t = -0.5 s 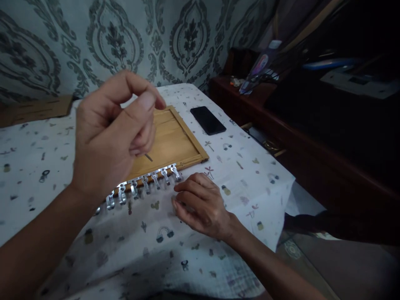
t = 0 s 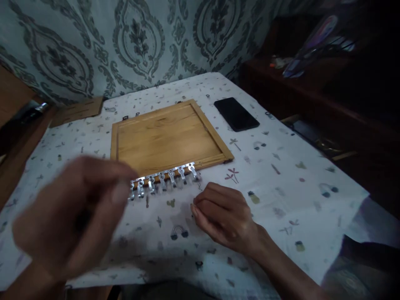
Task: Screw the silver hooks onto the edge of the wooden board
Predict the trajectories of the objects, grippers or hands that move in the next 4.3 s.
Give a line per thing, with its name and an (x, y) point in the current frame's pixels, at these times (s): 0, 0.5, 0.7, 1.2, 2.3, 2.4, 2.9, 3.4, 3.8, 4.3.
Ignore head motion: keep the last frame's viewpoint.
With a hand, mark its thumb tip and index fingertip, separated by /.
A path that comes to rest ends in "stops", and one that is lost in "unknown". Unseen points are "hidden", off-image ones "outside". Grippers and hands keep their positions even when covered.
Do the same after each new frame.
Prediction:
yellow-handled screwdriver: (147, 213) (141, 241) (148, 240) (126, 266) (70, 194) (72, 188) (76, 202) stops
left hand: (133, 190)/(142, 185) (188, 281)/(195, 288) (199, 268)/(202, 267) (181, 282)/(185, 283) (99, 218)/(109, 217) (95, 210)/(99, 216) (111, 115)/(107, 109) (114, 116)/(110, 112) (112, 117)/(108, 113) (110, 115)/(106, 111)
right hand: (192, 204)/(199, 221) (189, 201)/(201, 220) (192, 195)/(205, 216) (200, 180)/(207, 198) (205, 173)/(206, 193) (206, 172)/(206, 193) (210, 169)/(210, 192) (213, 167)/(212, 190) (215, 167)/(214, 189) (213, 162)/(213, 186)

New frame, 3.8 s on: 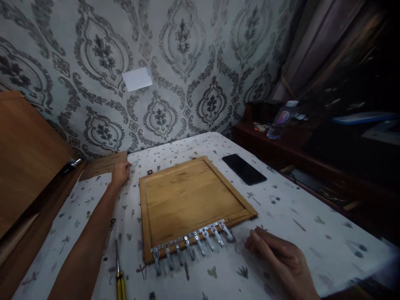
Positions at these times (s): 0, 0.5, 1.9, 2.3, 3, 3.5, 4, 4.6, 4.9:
silver hook: (132, 165) (132, 165) (172, 235) outside (263, 238) (245, 229) (240, 228) stops
left hand: (133, 168)/(130, 164) (132, 167)/(129, 164) (174, 229)/(172, 219) (218, 277)/(214, 265) (224, 212)/(226, 213) (217, 213)/(225, 218) (214, 213)/(226, 221) (213, 213)/(223, 223) (214, 213)/(223, 223)
right hand: (249, 231)/(252, 255) (248, 227)/(252, 251) (205, 252)/(198, 233) outside (258, 234)/(248, 225) (240, 230)/(240, 217) (237, 232)/(235, 216) stops

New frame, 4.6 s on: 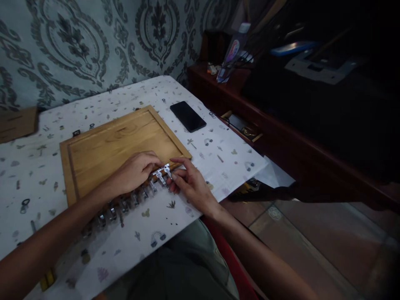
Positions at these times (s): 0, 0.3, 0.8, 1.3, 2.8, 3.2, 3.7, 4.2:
left hand: (153, 164)/(163, 169) (154, 163)/(162, 170) (153, 164)/(162, 170) (153, 164)/(162, 172) (157, 172)/(162, 182) (157, 171)/(161, 183) (158, 173)/(162, 182) (156, 170)/(159, 181)

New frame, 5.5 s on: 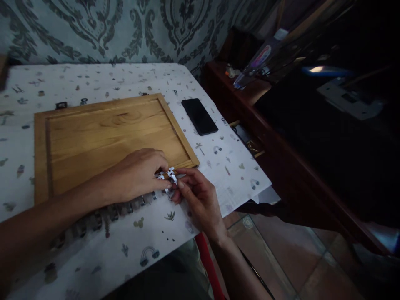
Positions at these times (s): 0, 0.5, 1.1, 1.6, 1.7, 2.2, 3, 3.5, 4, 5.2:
left hand: (169, 179)/(162, 183) (173, 179)/(164, 184) (172, 180)/(160, 181) (171, 184)/(164, 180) (171, 184)/(163, 180) (169, 184)/(164, 179) (173, 183)/(164, 179) (171, 184)/(166, 178) (169, 174)/(166, 172) (159, 169)/(166, 172)
right hand: (177, 181)/(174, 173) (183, 178)/(179, 168) (185, 181)/(177, 169) (195, 187)/(180, 167) (194, 187)/(177, 166) (192, 180)/(178, 163) (190, 180)/(175, 164) (188, 183)/(172, 168) (189, 181)/(172, 166) (183, 187)/(174, 167)

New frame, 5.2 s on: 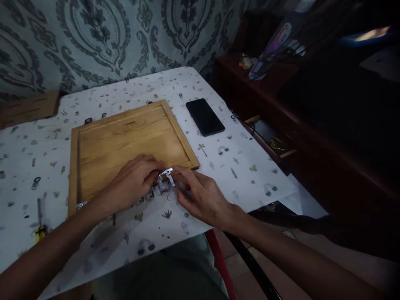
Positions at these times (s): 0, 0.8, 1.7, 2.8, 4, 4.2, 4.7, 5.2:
left hand: (158, 170)/(167, 173) (157, 173)/(164, 179) (158, 175)/(162, 183) (160, 177)/(167, 182) (160, 178)/(165, 183) (159, 179)/(164, 184) (160, 177)/(166, 182) (158, 174)/(166, 180)

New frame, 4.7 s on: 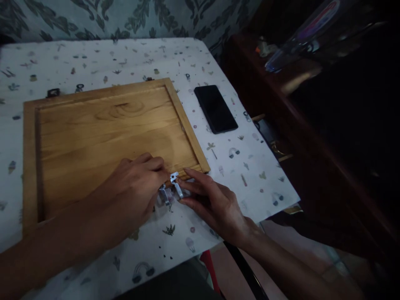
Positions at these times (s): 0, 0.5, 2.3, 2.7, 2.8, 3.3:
right hand: (182, 198)/(181, 166) (182, 198)/(180, 168) (183, 198)/(176, 172) (181, 197)/(175, 173) (182, 196)/(174, 173) (181, 186)/(176, 171)

